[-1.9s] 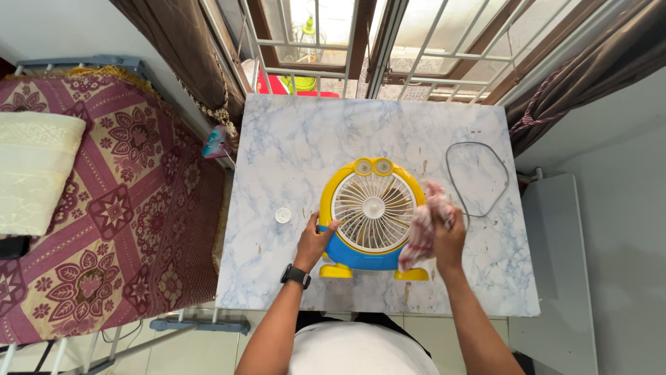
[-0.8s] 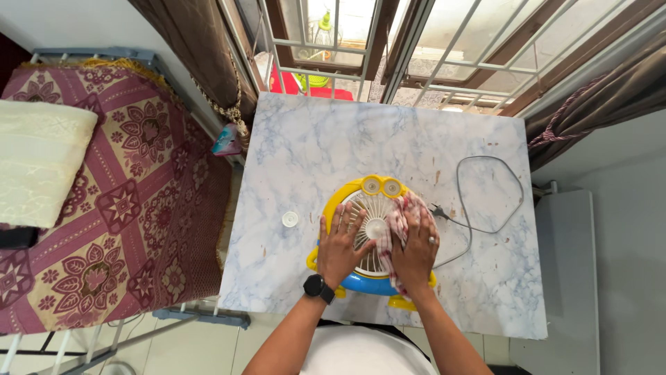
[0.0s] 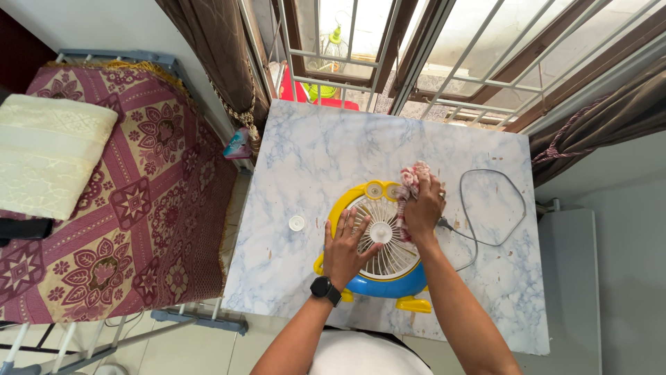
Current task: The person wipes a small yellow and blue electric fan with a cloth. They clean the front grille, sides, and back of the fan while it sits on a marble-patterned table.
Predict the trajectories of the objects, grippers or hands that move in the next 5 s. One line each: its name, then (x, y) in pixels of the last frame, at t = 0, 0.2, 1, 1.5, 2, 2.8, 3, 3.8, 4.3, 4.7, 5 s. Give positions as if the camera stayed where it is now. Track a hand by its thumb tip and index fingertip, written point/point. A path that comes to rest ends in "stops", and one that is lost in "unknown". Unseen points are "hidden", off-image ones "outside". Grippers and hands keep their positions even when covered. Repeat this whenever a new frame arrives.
red and white checked cloth: (412, 190) (372, 192) (411, 246) (408, 207) (398, 261) (404, 266) (421, 244) (427, 259) (419, 268) (396, 277) (420, 248)
right hand: (414, 195)/(419, 172) (375, 209)/(365, 186) (406, 263)/(409, 240) (412, 220)/(412, 189) (376, 298)/(387, 266) (387, 289)/(399, 263) (411, 250)/(428, 229) (418, 258)/(438, 243) (406, 278)/(431, 252) (378, 308)/(388, 278) (409, 252)/(432, 229)

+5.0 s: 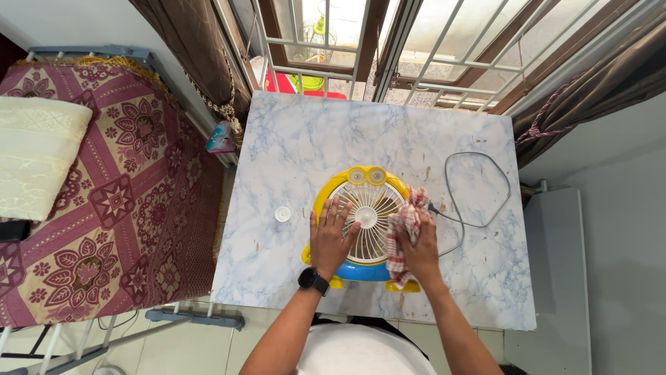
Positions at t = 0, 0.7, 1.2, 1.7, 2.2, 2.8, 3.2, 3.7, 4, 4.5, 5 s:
yellow and blue electric fan: (364, 225) (368, 230) (377, 231) (378, 230) (379, 230) (380, 232) (381, 234) (379, 234) (379, 230) (376, 226) (373, 228)
red and white checked cloth: (407, 230) (408, 223) (417, 257) (421, 222) (355, 185) (338, 199) (342, 195) (337, 195) (324, 234) (325, 229) (329, 202)
left hand: (359, 226)/(349, 203) (344, 224)/(342, 205) (342, 238)/(318, 213) (342, 253)/(321, 238) (353, 249)/(322, 239) (347, 247)/(322, 241) (350, 249)/(323, 243) (350, 247)/(323, 242) (347, 249)/(322, 240) (349, 247)/(329, 245) (343, 243)/(321, 241)
right hand: (396, 234)/(418, 211) (403, 225)/(415, 203) (412, 272)/(422, 244) (422, 221)/(425, 209) (355, 209)/(343, 181) (353, 222)/(331, 197) (359, 208)/(334, 198) (349, 205)/(326, 195) (350, 244)/(324, 244) (351, 234)/(324, 233) (346, 213)/(319, 204)

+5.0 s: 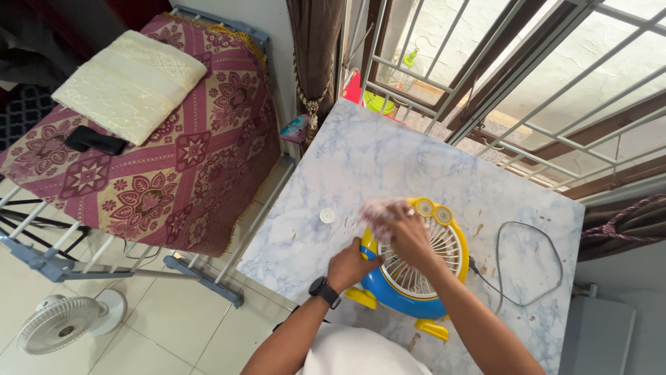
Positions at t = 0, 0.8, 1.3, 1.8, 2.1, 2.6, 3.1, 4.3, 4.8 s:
red and white checked cloth: (383, 218) (361, 225) (354, 228) (366, 216) (428, 216) (387, 211) (436, 241) (389, 275) (438, 286)
left hand: (382, 260)/(361, 251) (380, 257)/(365, 246) (375, 253)/(368, 243) (378, 253)/(359, 245) (381, 252)/(358, 244) (374, 253)/(358, 250) (379, 249)/(357, 242) (380, 246)/(361, 237) (382, 246)/(361, 235)
right hand: (395, 234)/(374, 216) (379, 245)/(355, 224) (363, 249)/(349, 228) (372, 238)/(365, 212) (424, 213)/(429, 198) (386, 228)/(377, 200) (438, 241)/(451, 220) (373, 302)/(385, 274) (421, 284)/(456, 275)

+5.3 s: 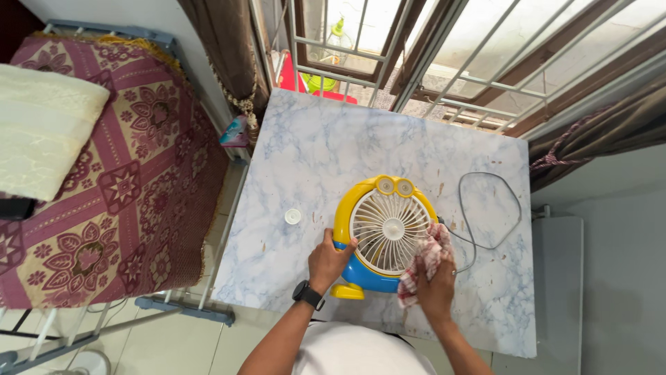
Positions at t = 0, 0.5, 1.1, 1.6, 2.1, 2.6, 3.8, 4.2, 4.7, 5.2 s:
yellow and blue electric fan: (387, 235) (386, 236) (387, 236) (387, 237) (386, 239) (386, 242) (378, 243) (386, 221) stops
red and white checked cloth: (426, 259) (407, 268) (394, 268) (406, 222) (393, 187) (368, 190) (441, 232) (454, 215) (459, 234) (441, 235)
left hand: (357, 240)/(334, 233) (356, 240)/(335, 236) (357, 241)/(334, 235) (358, 241)/(336, 236) (357, 244)/(334, 237) (356, 244)/(334, 243) (349, 209)/(332, 209) (357, 211)/(334, 195) (358, 233)/(335, 206) (379, 248)/(355, 207)
right hand: (415, 260)/(434, 241) (403, 284)/(413, 259) (389, 287)/(405, 256) (402, 240)/(410, 217) (386, 195)/(392, 174) (367, 203)/(363, 182) (439, 229)/(434, 231) (462, 212)/(454, 206) (458, 240)/(456, 228) (432, 245)/(444, 227)

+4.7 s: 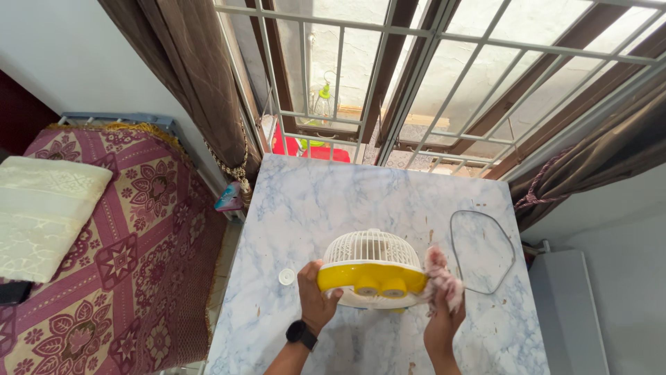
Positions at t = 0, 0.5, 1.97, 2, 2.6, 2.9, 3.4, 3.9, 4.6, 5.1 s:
red and white checked cloth: (442, 279) (427, 281) (399, 256) (404, 259) (423, 295) (411, 286) (421, 293) (429, 288) (429, 277) (394, 269)
left hand: (343, 288)/(320, 261) (365, 301)/(337, 262) (357, 296)/(337, 262) (357, 296)/(337, 263) (356, 291)/(335, 259) (354, 290)/(335, 259) (353, 290)/(335, 258) (343, 289)/(337, 260) stops
right hand: (442, 286)/(440, 274) (419, 293)/(430, 273) (399, 248)/(392, 236) (405, 244)/(399, 234) (400, 304)/(409, 288) (401, 302)/(411, 282) (422, 297)/(424, 285) (427, 297)/(423, 290) (431, 289)/(431, 270) (392, 294)/(391, 269)

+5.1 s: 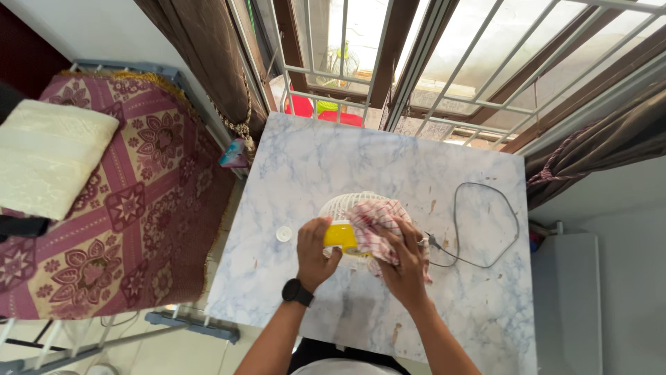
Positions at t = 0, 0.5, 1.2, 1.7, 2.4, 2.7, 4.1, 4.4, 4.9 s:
red and white checked cloth: (384, 230) (415, 241) (374, 220) (421, 248) (377, 219) (419, 237) (380, 223) (414, 220) (369, 217)
right hand: (379, 254)/(381, 230) (423, 240)/(424, 232) (372, 227)/(382, 214) (436, 249)/(427, 236) (382, 220)/(385, 210) (423, 217)/(414, 214) (379, 219)/(376, 199) (422, 207)/(410, 201) (361, 226)/(365, 210)

